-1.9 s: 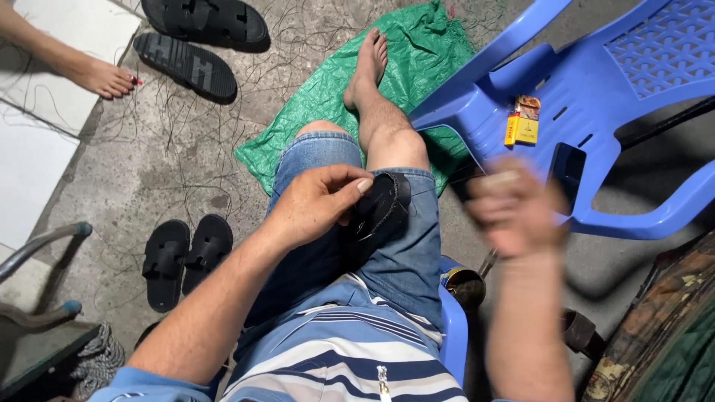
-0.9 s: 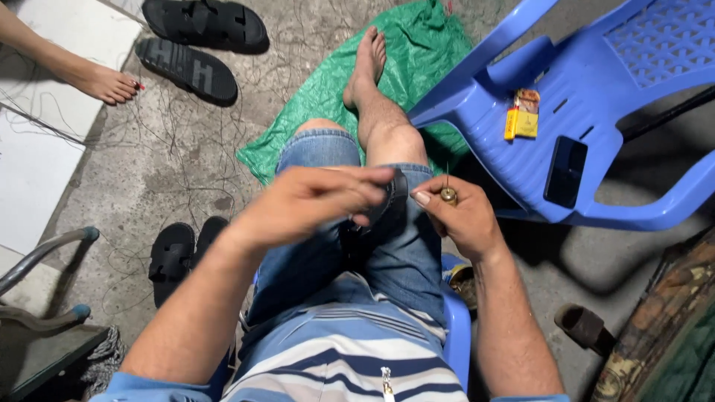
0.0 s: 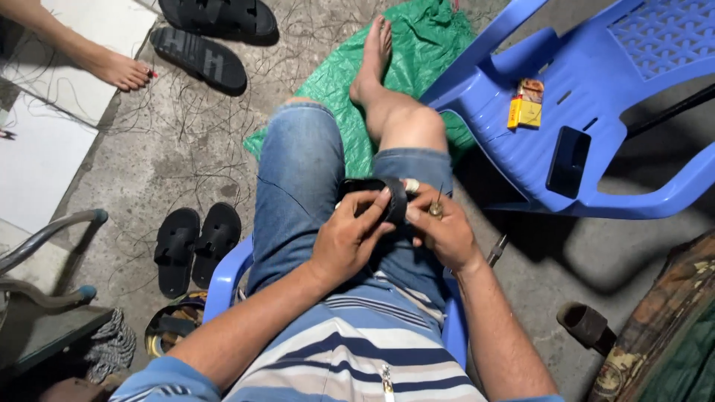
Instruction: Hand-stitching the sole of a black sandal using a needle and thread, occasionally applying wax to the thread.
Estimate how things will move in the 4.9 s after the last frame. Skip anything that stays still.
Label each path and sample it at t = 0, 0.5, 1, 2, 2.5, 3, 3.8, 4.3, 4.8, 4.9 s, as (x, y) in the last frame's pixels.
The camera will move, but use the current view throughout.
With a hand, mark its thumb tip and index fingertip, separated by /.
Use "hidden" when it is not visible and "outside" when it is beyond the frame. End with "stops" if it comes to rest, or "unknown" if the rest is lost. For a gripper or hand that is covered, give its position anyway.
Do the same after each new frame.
black sandal: (380, 199) (379, 198) (381, 194) (390, 185) (391, 180) (398, 191) (385, 192) stops
brass-handled stitching awl: (436, 208) (429, 205) (421, 201) (431, 198) (431, 202) (439, 209) (449, 204) (470, 212) (490, 219) (439, 216)
thin black thread: (293, 201) hidden hidden (322, 191) (321, 183) (410, 205) (404, 202) (395, 201) stops
left hand: (391, 224)/(390, 188) (315, 157)/(317, 146) (375, 213)/(380, 197) (411, 204)/(413, 199) (400, 207)/(411, 198) (400, 201)/(414, 185) (377, 216)/(384, 166) (368, 191)/(376, 177) (362, 211)/(372, 206) (361, 212)/(370, 209)
right hand: (408, 208)/(411, 207) (479, 176)/(473, 150) (423, 220)/(410, 203) (431, 208)/(420, 195) (425, 213)/(413, 195) (448, 228)/(429, 203) (424, 204)/(419, 207) (555, 189)/(547, 183) (475, 219)/(483, 185) (415, 218)/(421, 191)

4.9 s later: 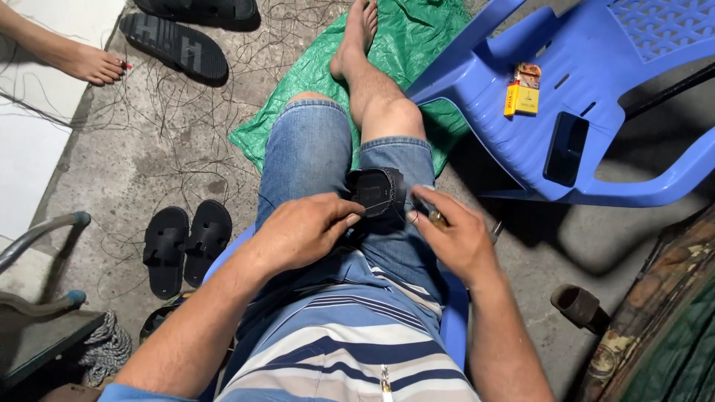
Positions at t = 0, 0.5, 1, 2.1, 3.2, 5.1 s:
black sandal: (375, 198) (379, 199) (379, 189) (377, 185) (383, 183) (373, 199)
brass-handled stitching awl: (437, 218) (445, 214) (442, 213) (423, 199) (432, 204) hidden
thin black thread: (385, 204) (407, 209) (405, 209) (312, 191) (313, 181) (387, 201)
left hand: (356, 217)/(365, 212) (384, 227)/(385, 194) (393, 221)/(399, 195) (395, 208)/(400, 201) (407, 210)/(416, 201) (349, 207)/(355, 189)
right hand: (412, 220)/(418, 192) (418, 213)/(413, 204) (417, 218)/(412, 205) (433, 214)/(412, 196) (423, 215)/(412, 197) (680, 264)/(703, 271)

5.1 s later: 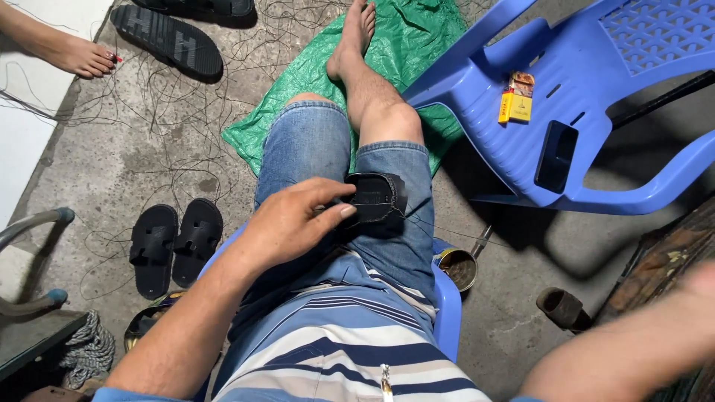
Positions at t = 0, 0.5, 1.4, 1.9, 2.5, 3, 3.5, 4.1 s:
black sandal: (374, 202) (377, 205) (385, 201) (382, 213) (388, 195) (389, 190) (391, 187) (396, 192)
brass-handled stitching awl: hidden (611, 215) (451, 212) (464, 210) (423, 206) (433, 207) stops
thin black thread: (385, 203) (473, 194) (411, 211) (415, 216) (316, 182) (319, 210) (313, 210) (313, 200)
left hand: (350, 209)/(356, 191) (362, 218)/(367, 192) (390, 218)/(391, 194) (368, 186)/(364, 175) (389, 221)/(390, 194) (411, 218)/(415, 211) (409, 214)/(412, 209) (403, 216)/(419, 194)
right hand: (663, 269)/(685, 275) (591, 179)/(609, 174) (420, 213)/(417, 207) (441, 211)/(435, 195) (433, 217)/(413, 203) (442, 223)/(423, 210) (435, 216)/(423, 203) (431, 220)/(420, 204)

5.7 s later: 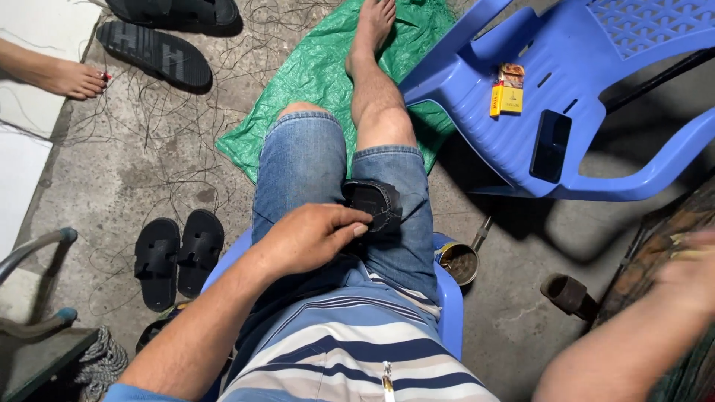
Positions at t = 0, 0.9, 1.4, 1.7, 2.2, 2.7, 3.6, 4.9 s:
black sandal: (372, 207) (383, 210) (376, 216) (366, 196) (373, 176) (375, 182) (375, 176) (378, 173)
brass-handled stitching awl: (687, 252) (454, 228) (427, 217) (428, 235) (434, 194) (430, 197) (422, 203) (428, 198)
thin black thread: (382, 216) (412, 224) hidden hidden hidden (378, 112) (317, 189) (316, 200)
left hand: (364, 225)/(374, 218) (390, 231)/(392, 213) (389, 237)/(371, 196) (382, 251)/(381, 212) (393, 210)/(383, 172) (164, 113)/(167, 114) (392, 209)/(393, 203) (410, 205)/(411, 200)
right hand: (686, 212)/(703, 204) (423, 228)/(423, 221) (401, 217)/(402, 216) (399, 236)/(401, 231) (406, 194)/(408, 192) (548, 167)/(543, 138) (431, 215)/(413, 200) (430, 206)/(420, 195)

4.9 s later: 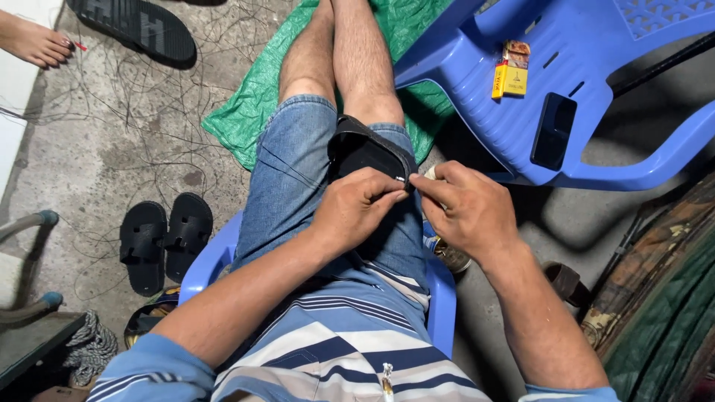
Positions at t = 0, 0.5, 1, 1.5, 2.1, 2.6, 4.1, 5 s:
black sandal: (369, 156) (369, 153) (365, 152) (363, 162) (358, 158) (357, 166) (359, 168) (361, 159)
brass-handled stitching awl: (422, 183) (420, 190) (482, 199) (449, 190) (416, 193) (685, 225) (436, 189) (417, 188)
thin black thread: (302, 184) (291, 175) (429, 187) (409, 184) (376, 190) (372, 190) hidden (294, 164)
left hand: (402, 191)/(404, 185) (390, 183)/(399, 173) (396, 184)/(413, 167) (365, 207)/(372, 158) (363, 190)/(369, 157) (333, 202)/(343, 191) (170, 121)/(128, 91) (397, 198)/(399, 193)
right hand: (424, 193)/(413, 181) (412, 201)/(405, 184) (483, 222)/(458, 192) (430, 189)/(427, 167) (384, 185)/(382, 176) (575, 206)/(594, 182) (440, 205)/(422, 186) (421, 200)/(409, 187)

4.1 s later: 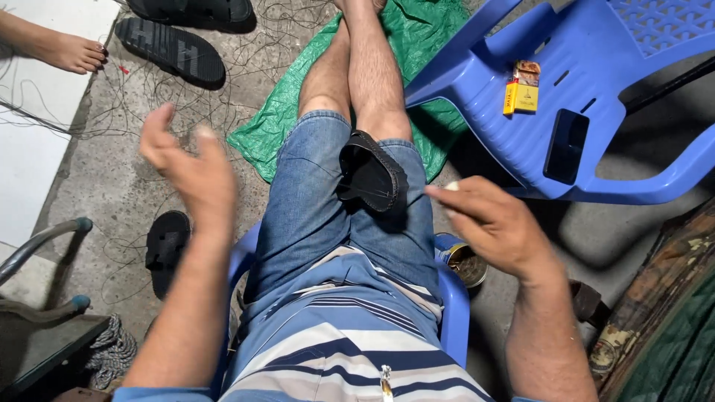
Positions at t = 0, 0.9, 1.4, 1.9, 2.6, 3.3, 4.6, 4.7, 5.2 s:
black sandal: (372, 175) (375, 168) (371, 185) (371, 172) (362, 176) (363, 170) (360, 184) stops
brass-handled stitching awl: (445, 195) (428, 196) (410, 222) (417, 214) (426, 222) (432, 219) (691, 226) (511, 221) (441, 217)
thin black thread: hidden (312, 172) (287, 188) (300, 194) (398, 215) (397, 209) (436, 220) (409, 210) (403, 206)
left hand: (203, 132)/(169, 105) (408, 206)/(410, 201) (353, 242)/(349, 240) (387, 217)/(393, 190) (381, 230)/(389, 195) (391, 213)/(391, 210) (342, 226)/(354, 218) (341, 227)/(351, 221) (358, 253)/(364, 222)
right hand: (449, 211)/(431, 192) (431, 207)/(420, 195) (414, 237)/(400, 221) (412, 225)/(404, 212) (399, 222)/(400, 217) (398, 213)/(398, 203) (663, 206)/(642, 192) (509, 217)/(512, 191) (413, 227)/(408, 212)

